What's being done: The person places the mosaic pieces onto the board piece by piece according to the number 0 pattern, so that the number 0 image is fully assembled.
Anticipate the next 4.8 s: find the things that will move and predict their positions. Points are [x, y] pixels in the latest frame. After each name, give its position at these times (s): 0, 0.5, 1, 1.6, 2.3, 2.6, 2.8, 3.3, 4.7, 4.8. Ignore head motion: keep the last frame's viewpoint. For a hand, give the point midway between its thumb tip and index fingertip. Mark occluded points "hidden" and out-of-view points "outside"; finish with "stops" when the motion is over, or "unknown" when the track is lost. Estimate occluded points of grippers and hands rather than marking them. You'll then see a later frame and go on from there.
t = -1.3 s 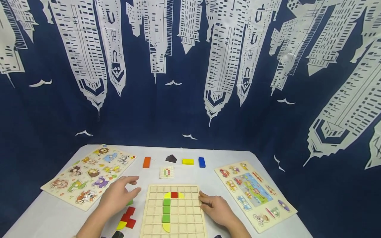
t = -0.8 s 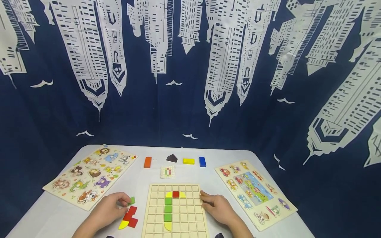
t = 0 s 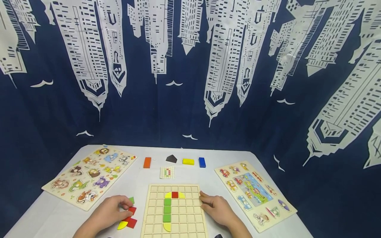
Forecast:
green square tile: [131, 200] [131, 200] [131, 199] [131, 199] [129, 199] [130, 199] [139, 199] [172, 224] [175, 227] [175, 227]
left hand: [137, 211] [138, 210] [138, 209] [134, 206] [134, 200] [135, 199] [144, 201] [177, 226] [145, 204] [140, 206]

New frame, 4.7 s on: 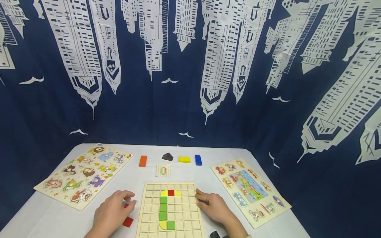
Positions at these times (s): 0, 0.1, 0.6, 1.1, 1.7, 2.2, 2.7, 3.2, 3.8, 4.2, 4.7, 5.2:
red square tile: [126, 206] [126, 206] [130, 205] [132, 203] [139, 201] [167, 200] [179, 201] stops
red square tile: [123, 216] [123, 216] [123, 216] [123, 216] [123, 216] [123, 216] [123, 216] [123, 216] [126, 211] [149, 206] [180, 208] [179, 207]
left hand: [141, 202] [135, 205] [135, 208] [136, 205] [142, 202] [172, 202] [183, 202] [143, 203] [131, 215] [155, 207] [184, 210] [162, 210]

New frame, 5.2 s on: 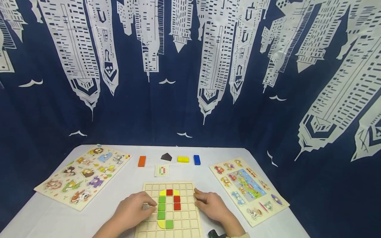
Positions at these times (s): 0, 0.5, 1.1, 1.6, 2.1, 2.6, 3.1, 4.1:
red square tile: [126, 222] [126, 222] [132, 216] [164, 209] [178, 215] stops
yellow quarter-circle tile: [116, 223] [116, 223] [116, 223] [116, 223] [116, 223] [117, 223] [119, 223] [123, 219]
left hand: [160, 209] [132, 222] [137, 217] [169, 211] [182, 219] [140, 211] [123, 221] [130, 221]

